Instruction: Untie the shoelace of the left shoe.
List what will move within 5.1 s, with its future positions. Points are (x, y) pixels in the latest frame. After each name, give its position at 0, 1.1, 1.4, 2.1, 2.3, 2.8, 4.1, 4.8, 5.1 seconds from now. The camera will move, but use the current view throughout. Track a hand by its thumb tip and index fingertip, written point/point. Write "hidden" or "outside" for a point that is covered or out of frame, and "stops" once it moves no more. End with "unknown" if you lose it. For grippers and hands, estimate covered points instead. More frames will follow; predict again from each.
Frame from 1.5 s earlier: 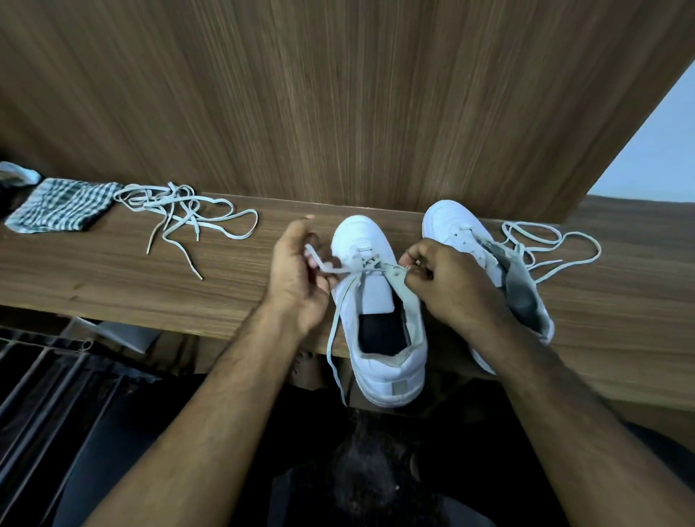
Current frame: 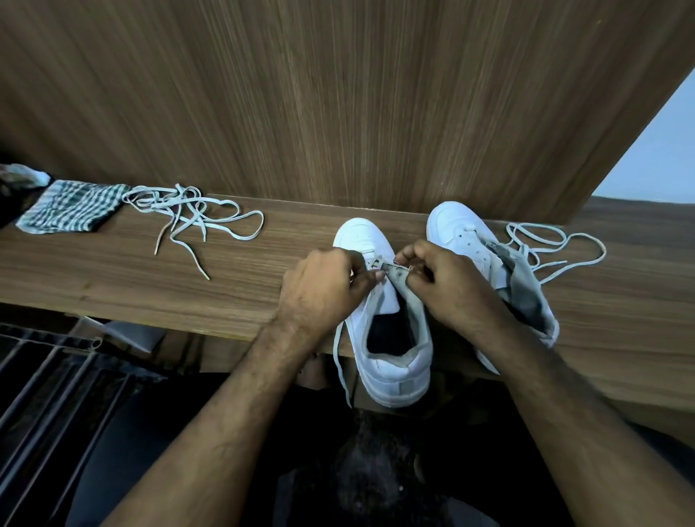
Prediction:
white sneaker: (382, 315) (377, 315) (378, 316) (383, 321) (382, 320) (384, 320) (388, 321) (383, 334) (386, 333)
old white shoelace: (372, 267) (363, 271) (380, 257) (368, 272) (417, 260) (406, 251) (368, 269) (382, 274) (414, 248)
left hand: (384, 270)/(351, 288) (355, 301)/(359, 277) (346, 299)/(359, 277) (353, 301)/(370, 276) (351, 302)/(369, 275) (354, 300)/(370, 275) (354, 286)/(370, 270) (363, 291)/(379, 272) (361, 291)/(381, 280)
right hand: (409, 271)/(396, 262) (394, 268)/(371, 263) (390, 242)/(380, 250) (374, 265)/(372, 274) (435, 220)/(423, 233) (418, 220)/(405, 240) (405, 283)/(375, 252) (388, 257)/(409, 259) (435, 210)/(421, 237)

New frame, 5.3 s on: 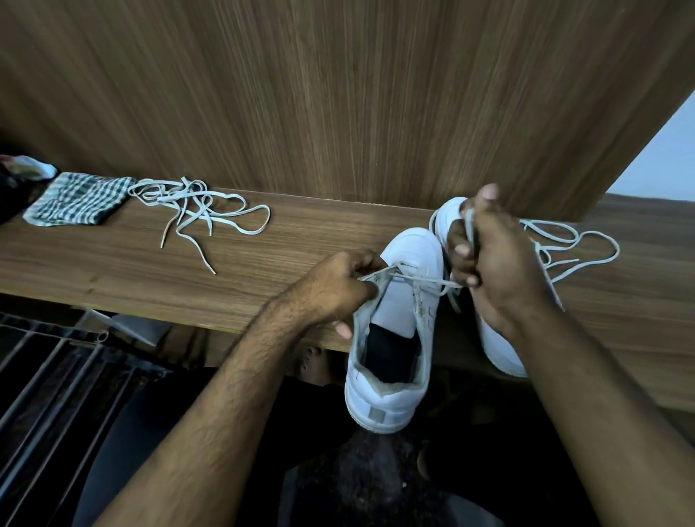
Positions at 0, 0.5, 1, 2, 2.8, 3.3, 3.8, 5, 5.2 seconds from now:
old white shoelace: (445, 280) (447, 253) (407, 275) (399, 265) (387, 264) (339, 273) (366, 272) (338, 258) (328, 281)
left hand: (369, 286)/(390, 276) (370, 287)/(391, 276) (373, 286)/(393, 275) (385, 256)/(386, 258) (369, 238)/(354, 271) (345, 202)/(338, 226) (362, 241)/(363, 259) (342, 238)/(347, 241) (336, 232)/(334, 248)
right hand: (483, 184)/(464, 215) (470, 205)/(452, 224) (418, 257)/(430, 267) (410, 296)/(417, 280) (421, 272)/(424, 264) (419, 273)/(421, 263) (419, 273)/(419, 263) (415, 271)/(417, 261) (413, 272)/(407, 263)

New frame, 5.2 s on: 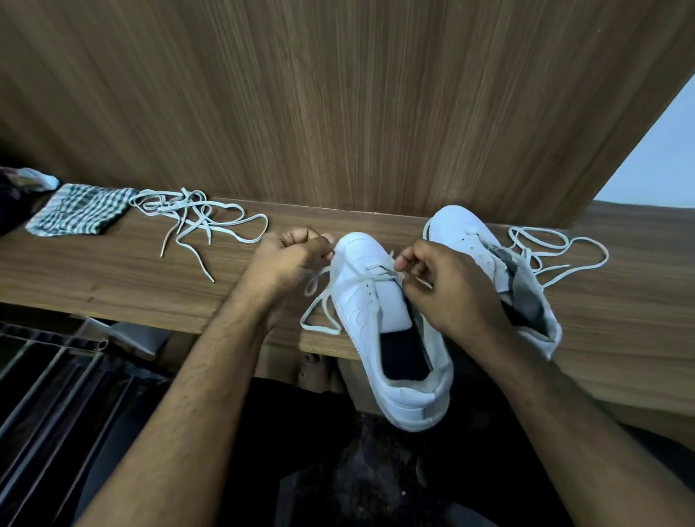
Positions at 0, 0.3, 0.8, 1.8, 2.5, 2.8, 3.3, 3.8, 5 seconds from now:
old white shoelace: (324, 288) (328, 295) (329, 291) (319, 305) (315, 325) (344, 284) (391, 223) (376, 246) (301, 226)
left hand: (331, 240)/(330, 255) (318, 210)/(312, 222) (347, 232)/(350, 255) (366, 224)/(356, 257) (366, 228)/(358, 265) (315, 178)/(341, 210) (377, 251)/(368, 270) (349, 282)/(323, 277) (274, 167)/(282, 165)
right hand: (407, 278)/(401, 269) (420, 272)/(415, 262) (418, 271)/(415, 256) (406, 273)/(408, 262) (406, 274)/(405, 262) (345, 281)/(346, 278) (442, 193)/(423, 209) (418, 220)/(421, 227) (343, 294)/(322, 264)

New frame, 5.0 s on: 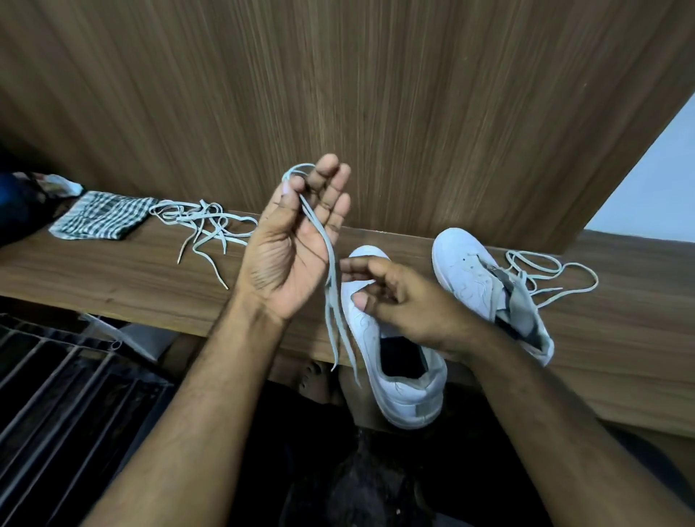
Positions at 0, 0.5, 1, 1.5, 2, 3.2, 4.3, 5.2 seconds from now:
old white shoelace: (324, 239) (348, 245) (366, 230) (386, 245) (367, 247) (330, 237) (347, 230) (357, 292)
left hand: (303, 187)/(312, 185) (359, 230)/(354, 242) (346, 215)/(346, 241) (365, 273)/(359, 284) (376, 266)/(372, 235) (312, 188)/(332, 191) (307, 199)/(321, 213) (354, 241)/(337, 254)
right hand: (355, 303)/(337, 274) (377, 234)/(364, 229) (387, 240)/(385, 265) (439, 223)/(421, 237) (389, 242)/(379, 256) (364, 263)/(348, 272) (389, 239)/(375, 266) (397, 269)/(406, 293)

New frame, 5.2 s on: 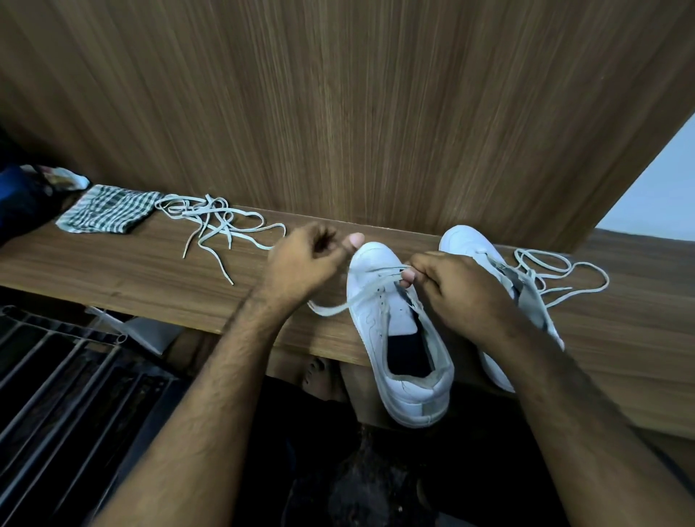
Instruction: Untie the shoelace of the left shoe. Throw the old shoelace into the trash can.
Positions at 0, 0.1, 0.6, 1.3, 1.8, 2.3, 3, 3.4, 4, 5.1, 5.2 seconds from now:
old white shoelace: (364, 289) (367, 299) (389, 226) (497, 221) (527, 254) (500, 280) (599, 259) (660, 241) outside outside outside
old white shoelace: (556, 274) (556, 274) (556, 274) (556, 274) (556, 274) (569, 287) (597, 302) (664, 294) outside outside outside
left hand: (361, 237)/(343, 251) (398, 261)/(388, 252) (388, 214)/(408, 235) (538, 203)/(553, 203) (561, 200)/(569, 220) (555, 223)/(564, 225) (631, 292)/(594, 225) outside/(666, 293) outside outside outside
right hand: (405, 266)/(414, 291) (399, 270)/(403, 286) (392, 238)/(384, 266) (533, 223)/(504, 234) (563, 249)/(564, 259) (518, 282)/(533, 259) (617, 254)/(618, 258) outside outside outside outside

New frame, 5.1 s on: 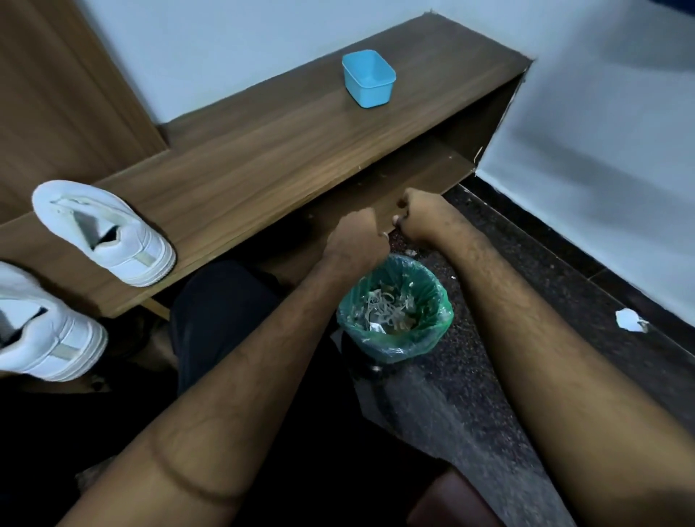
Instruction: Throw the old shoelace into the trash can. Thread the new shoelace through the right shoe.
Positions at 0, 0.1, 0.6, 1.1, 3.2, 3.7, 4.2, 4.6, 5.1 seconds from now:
left hand: (382, 233)/(373, 224) (372, 230)/(361, 221) (195, 181)/(159, 178) outside outside outside outside outside outside
right hand: (391, 217)/(401, 205) (379, 214)/(389, 198) (193, 162)/(223, 148) outside outside outside outside outside outside

